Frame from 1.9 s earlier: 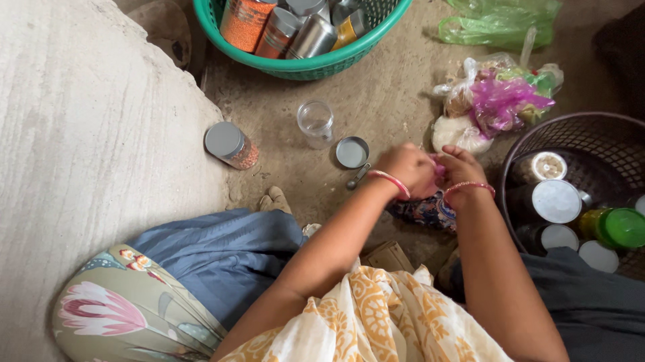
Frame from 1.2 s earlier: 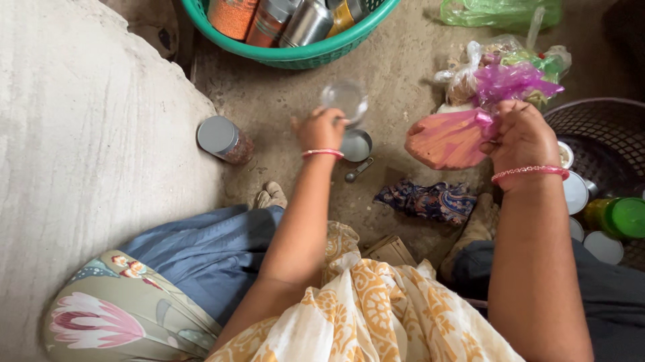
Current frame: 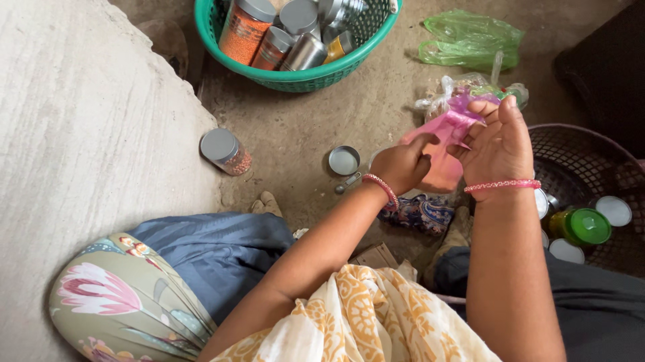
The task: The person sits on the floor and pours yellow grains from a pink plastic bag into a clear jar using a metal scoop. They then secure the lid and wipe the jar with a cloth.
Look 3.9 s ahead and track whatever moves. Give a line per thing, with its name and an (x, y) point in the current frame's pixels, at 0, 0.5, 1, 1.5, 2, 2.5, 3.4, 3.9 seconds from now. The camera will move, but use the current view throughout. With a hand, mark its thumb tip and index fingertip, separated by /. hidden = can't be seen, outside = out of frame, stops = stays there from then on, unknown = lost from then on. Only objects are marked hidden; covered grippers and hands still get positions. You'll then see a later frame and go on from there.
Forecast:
pink plastic bag of yellow grains: (441, 149) (447, 145) (440, 149) (374, 118) (376, 119) (379, 117) (375, 129) (367, 139)
left hand: (428, 158)/(437, 139) (432, 162)/(424, 158) (369, 134)/(383, 147) (311, 133)/(380, 105) (346, 107)/(387, 97) (354, 144)/(358, 109) (349, 143)/(340, 118) (341, 144)/(336, 126)
right hand: (515, 100)/(474, 107) (528, 99)/(493, 110) (494, 97)/(475, 102) (402, 77)/(414, 43) (421, 60)/(417, 14) (437, 95)/(433, 53) (428, 109)/(419, 108) (412, 129)/(408, 123)

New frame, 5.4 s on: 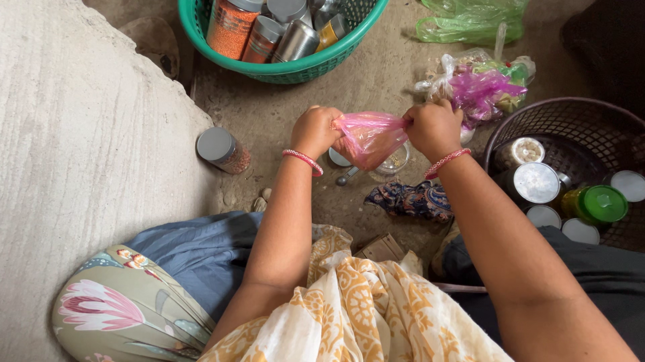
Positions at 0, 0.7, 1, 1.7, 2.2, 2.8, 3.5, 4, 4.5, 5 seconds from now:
pink plastic bag of yellow grains: (370, 138) (372, 137) (374, 137) (376, 135) (377, 134) (377, 133) (358, 148) (355, 157) (359, 164) (368, 165)
left hand: (342, 131)/(342, 121) (344, 130)/(346, 119) (347, 128)/(349, 118) (348, 123)/(354, 114) (350, 121)/(356, 112) (347, 121)/(352, 110) (327, 147)/(328, 142) (338, 166)/(338, 155) (370, 175)/(364, 139) (378, 147)/(379, 146)
right hand: (408, 128)/(406, 123) (408, 124)/(407, 121) (410, 125)/(407, 121) (410, 123)/(408, 120) (410, 122)/(408, 118) (408, 122)/(408, 118) (385, 130)/(384, 122) (373, 139)/(368, 131) (363, 143)/(357, 137) (380, 136)/(372, 131)

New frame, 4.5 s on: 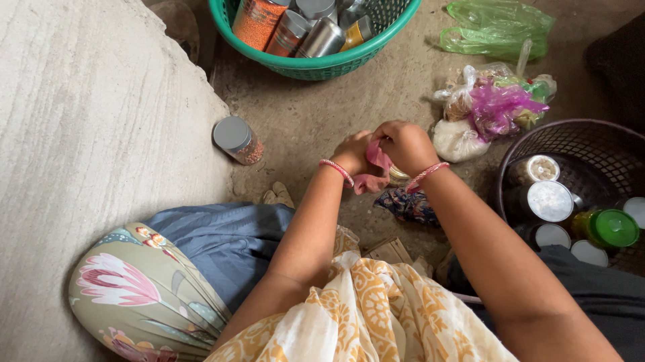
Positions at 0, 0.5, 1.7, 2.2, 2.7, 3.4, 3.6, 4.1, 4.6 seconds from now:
pink plastic bag of yellow grains: (375, 166) (384, 168) (408, 171) (443, 145) (427, 157) (433, 155) (430, 156) (421, 142) (417, 145)
left hand: (384, 177)/(381, 141) (393, 150)/(394, 149) (421, 153)/(411, 149) (381, 130)/(383, 139) (414, 138)/(420, 133) (426, 150)/(435, 135) (423, 147)/(432, 131) (424, 141)/(421, 141) (373, 123)/(394, 136)
right hand: (382, 145)/(376, 139) (401, 139)/(394, 134) (409, 162)/(409, 160) (466, 132)/(464, 129) (442, 136)/(441, 132) (443, 143)/(442, 130) (441, 144)/(438, 131) (418, 151)/(430, 123) (437, 127)/(436, 116)

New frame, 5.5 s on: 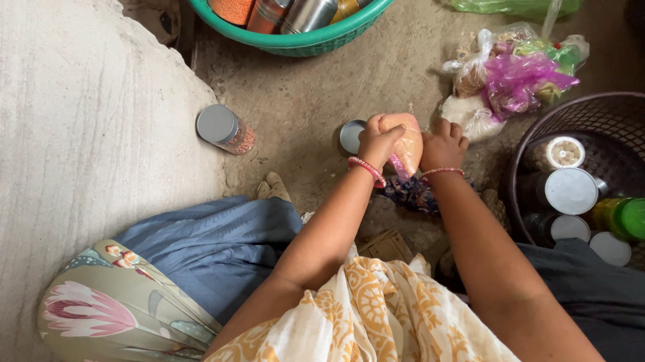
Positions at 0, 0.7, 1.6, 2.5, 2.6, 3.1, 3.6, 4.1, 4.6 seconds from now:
pink plastic bag of yellow grains: (403, 143) (403, 136) (414, 141) (429, 143) (428, 141) (434, 138) (434, 135) (415, 133) (391, 129)
left hand: (403, 127)/(386, 115) (392, 125)/(382, 113) (389, 119)/(391, 118) (402, 134)/(402, 116) (401, 137)/(400, 120) (400, 122)/(396, 120) (401, 117)/(395, 118) (417, 137)/(408, 116) (372, 126)/(369, 125)
right hand: (421, 142)/(421, 135) (411, 162)/(417, 155) (456, 139)/(459, 133) (470, 128)/(479, 125) (465, 132)/(476, 128) (474, 127)/(484, 144) (479, 123)/(487, 133) (435, 134)/(435, 124) (437, 154)/(439, 144)

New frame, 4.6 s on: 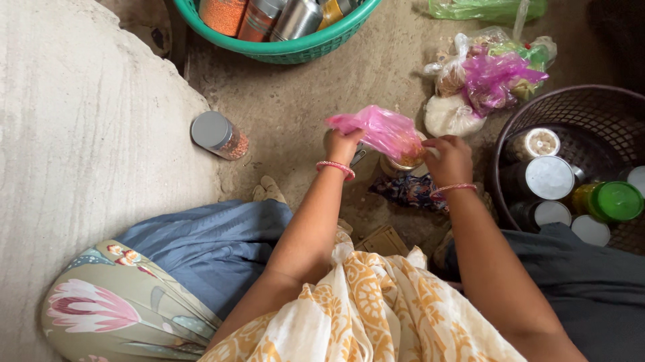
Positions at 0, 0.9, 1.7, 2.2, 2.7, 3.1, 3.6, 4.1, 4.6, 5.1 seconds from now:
pink plastic bag of yellow grains: (381, 132) (382, 132) (377, 115) (374, 127) (371, 129) (368, 128) (370, 129) (365, 131) (372, 131) (364, 132)
left hand: (363, 130)/(360, 129) (363, 125)/(360, 132) (419, 150)/(421, 143) (395, 147)/(397, 148) (395, 148)/(394, 146) (404, 156)/(406, 150) (401, 154)/(401, 150) (407, 161)/(415, 150) (406, 153)/(402, 150) (409, 154)/(413, 151)
right hand: (425, 153)/(426, 143) (426, 148)/(429, 147) (456, 146)/(448, 140) (433, 155)/(434, 143) (425, 154)/(427, 148) (428, 149)/(430, 146) (423, 151)/(424, 147) (423, 151)/(426, 151) (430, 153)/(432, 153) (422, 152)/(425, 152)

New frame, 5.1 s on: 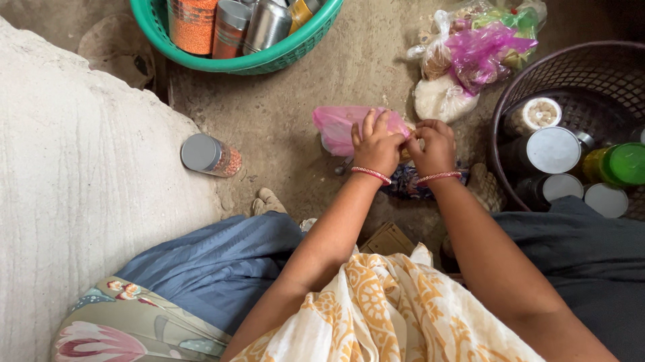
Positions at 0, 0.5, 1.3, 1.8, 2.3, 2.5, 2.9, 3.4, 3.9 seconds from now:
pink plastic bag of yellow grains: (351, 128) (349, 127) (362, 125) (365, 131) (369, 132) (369, 129) (362, 118) (381, 108) (437, 122)
left hand: (400, 143)/(403, 140) (404, 146)/(403, 140) (392, 147)/(389, 140) (334, 129)/(320, 109) (335, 134)/(322, 119) (333, 143)/(325, 147) (344, 134)/(342, 133) (357, 127)/(357, 119) (386, 138)/(394, 128)
right hand: (413, 140)/(416, 138) (419, 139)/(419, 140) (424, 131)/(426, 135) (425, 136)/(431, 126) (432, 136)/(438, 124) (433, 139)/(440, 128) (427, 140)/(431, 129) (440, 119)/(448, 110) (452, 114)/(457, 106)

